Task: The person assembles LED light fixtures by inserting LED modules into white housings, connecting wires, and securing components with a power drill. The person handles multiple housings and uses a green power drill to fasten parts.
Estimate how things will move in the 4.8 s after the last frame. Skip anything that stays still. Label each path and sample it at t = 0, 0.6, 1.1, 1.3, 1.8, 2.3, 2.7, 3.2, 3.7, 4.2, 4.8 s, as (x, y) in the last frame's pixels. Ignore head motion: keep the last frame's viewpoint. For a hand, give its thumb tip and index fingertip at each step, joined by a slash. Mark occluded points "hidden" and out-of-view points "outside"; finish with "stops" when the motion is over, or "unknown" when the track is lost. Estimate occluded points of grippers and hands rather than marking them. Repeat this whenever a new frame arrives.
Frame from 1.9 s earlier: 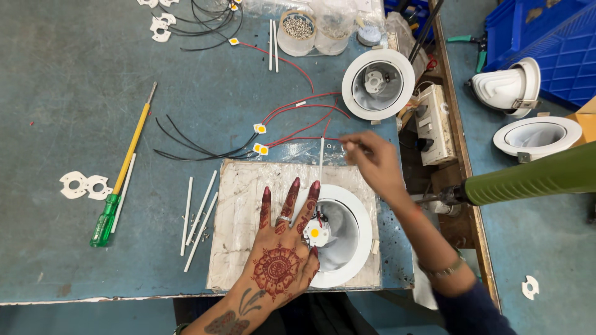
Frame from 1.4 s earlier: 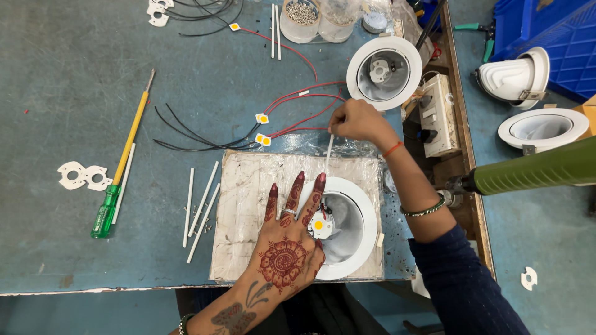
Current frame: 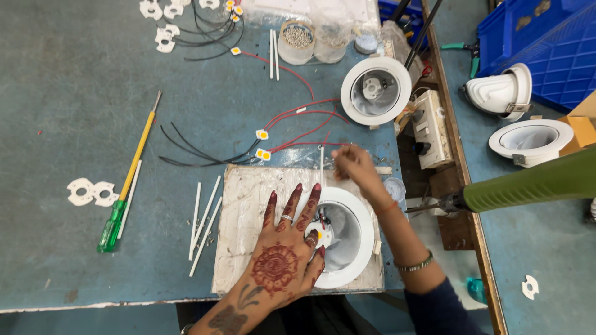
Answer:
white round light housing: (333, 237) (328, 235) (328, 235) (328, 235) (328, 235) (330, 234) (321, 231) stops
white sleeve with red wire: (322, 165) (322, 164) (324, 160) (324, 160) (324, 161) (319, 161) (315, 155) (360, 171) (357, 173) hidden hidden
left hand: (322, 257)/(314, 238) (324, 137)/(321, 142) (327, 132)/(326, 134) (328, 133)/(326, 135) (328, 132)/(327, 134) (318, 139)/(313, 130) (309, 227)/(286, 198) (288, 227)/(296, 195) (292, 227)/(297, 195) stops
right hand: (332, 152)/(333, 156) (322, 167)/(318, 174) (319, 176)/(318, 179) (318, 179)/(316, 179) (316, 185)/(317, 185) (317, 187)/(316, 193) (320, 191)/(316, 176) (335, 209)/(332, 198) (335, 213)/(330, 200) (339, 208)/(332, 200) (338, 219)/(333, 204)

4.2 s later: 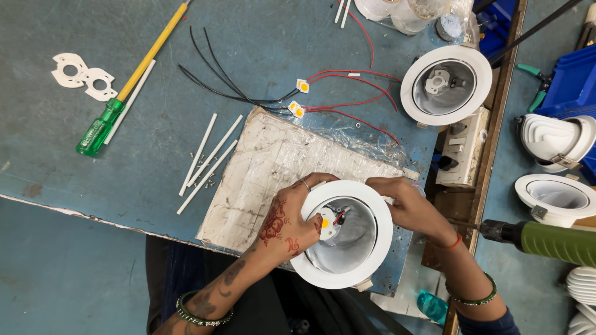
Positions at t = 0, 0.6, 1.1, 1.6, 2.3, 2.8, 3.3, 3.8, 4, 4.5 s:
white sleeve with red wire: hidden hidden (406, 178) (397, 176) hidden hidden hidden (399, 173) (384, 177) (374, 183)
left hand: (317, 217)/(335, 183) (317, 218)/(335, 184) (316, 217)/(334, 185) (319, 216)/(334, 184) (318, 217)/(332, 184) (317, 217)/(332, 184) (318, 218)/(333, 185) (313, 220)/(328, 186) (306, 221)/(325, 184) (313, 229)/(333, 185)
right hand: (367, 210)/(361, 197) (361, 220)/(361, 202) (366, 210)/(364, 193) (363, 216)/(353, 200) (366, 213)/(359, 201) (365, 211)/(359, 197) (364, 204)/(352, 190) (360, 218)/(359, 201) (379, 207)/(378, 198) (408, 180)/(393, 175)

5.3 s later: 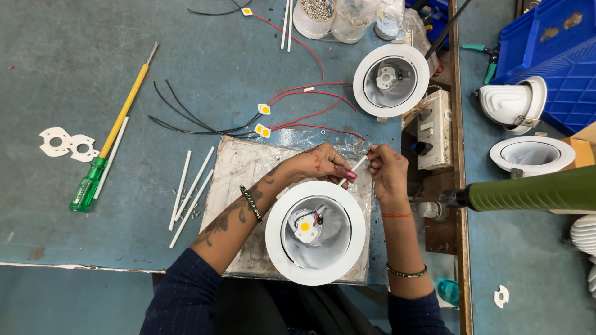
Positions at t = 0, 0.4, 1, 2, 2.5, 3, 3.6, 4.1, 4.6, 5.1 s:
white round light housing: (316, 233) (316, 233) (316, 233) (323, 243) (322, 245) (324, 243) (323, 236) (322, 234) stops
left hand: (354, 176)/(352, 181) (353, 179)/(350, 183) (271, 218)/(270, 208) (305, 287)/(298, 249) (310, 279)/(295, 247) (318, 279)/(311, 236) (322, 282)/(300, 237) (320, 282)/(313, 228) stops
right hand: (375, 144)/(373, 146) (375, 142)/(371, 143) (388, 167)/(390, 155) (300, 220)/(283, 176) (301, 224)/(284, 166) (306, 217)/(290, 156) (327, 211)/(329, 153) (321, 225)/(331, 160) (328, 213)/(325, 176) (340, 236)/(328, 215)

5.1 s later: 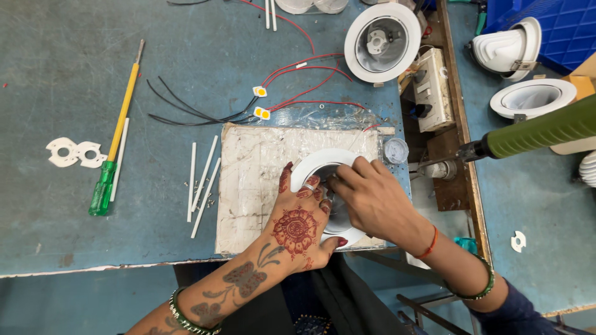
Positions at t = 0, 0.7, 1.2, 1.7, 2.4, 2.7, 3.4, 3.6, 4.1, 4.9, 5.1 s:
left hand: (336, 245)/(321, 195) (341, 242)/(324, 200) (339, 245)/(322, 203) (344, 244)/(323, 199) (349, 235)/(328, 201) (347, 236)/(327, 203) (344, 239)/(327, 206) (344, 236)/(329, 204) (345, 233)/(319, 209) (353, 230)/(326, 206) (350, 232)/(327, 199)
right hand: (350, 200)/(336, 181) (357, 198)/(335, 182) (358, 178)/(356, 163) (350, 164)/(348, 158) (344, 169)/(337, 168) (344, 178)/(338, 170) (343, 187)/(340, 182) (348, 185)/(351, 180) (346, 187)/(353, 177) (342, 184)/(347, 179) (354, 184)/(354, 176)

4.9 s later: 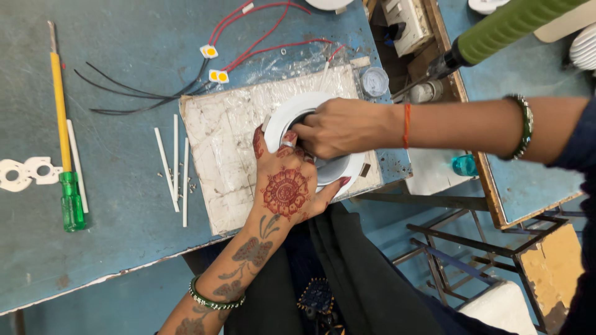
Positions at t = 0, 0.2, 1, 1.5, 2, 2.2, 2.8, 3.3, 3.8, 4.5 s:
white round light housing: (314, 145) (315, 147) (312, 150) (313, 152) (314, 151) (314, 152) (314, 152) (313, 153) (307, 154) (311, 162)
left hand: (342, 183)/(311, 166) (340, 187)/(310, 159) (348, 184)/(315, 161) (344, 188)/(313, 169) (344, 189)/(313, 172) (345, 189)/(313, 171) (347, 188)/(310, 167) (346, 190)/(311, 153) (348, 177)/(325, 151) (277, 202)/(271, 187)
right hand: (321, 140)/(325, 133) (331, 136)/(330, 128) (325, 152)/(327, 147) (322, 150)/(318, 143) (317, 150)/(324, 145) (317, 150)/(314, 144) (319, 139)/(313, 132) (325, 149)/(308, 143) (308, 144)/(304, 138) (353, 133)/(353, 115)

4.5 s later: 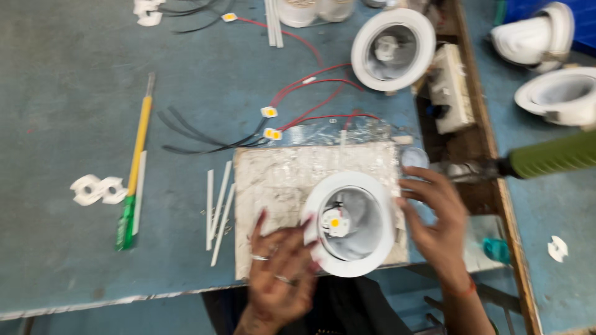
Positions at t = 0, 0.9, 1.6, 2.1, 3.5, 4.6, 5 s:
white round light housing: (349, 223) (349, 223) (349, 223) (349, 223) (355, 226) (362, 221) (362, 222)
green power drill: (545, 158) (562, 195) outside outside outside (549, 175) (545, 178)
left hand: (317, 258)/(315, 243) (289, 196)/(287, 194) (380, 311)/(387, 308) (386, 297)/(379, 287) (344, 225)/(301, 185) (351, 227)/(317, 195) (351, 228)/(318, 196)
right hand: (399, 204)/(402, 188) outside outside outside outside outside/(510, 168) outside/(501, 164)

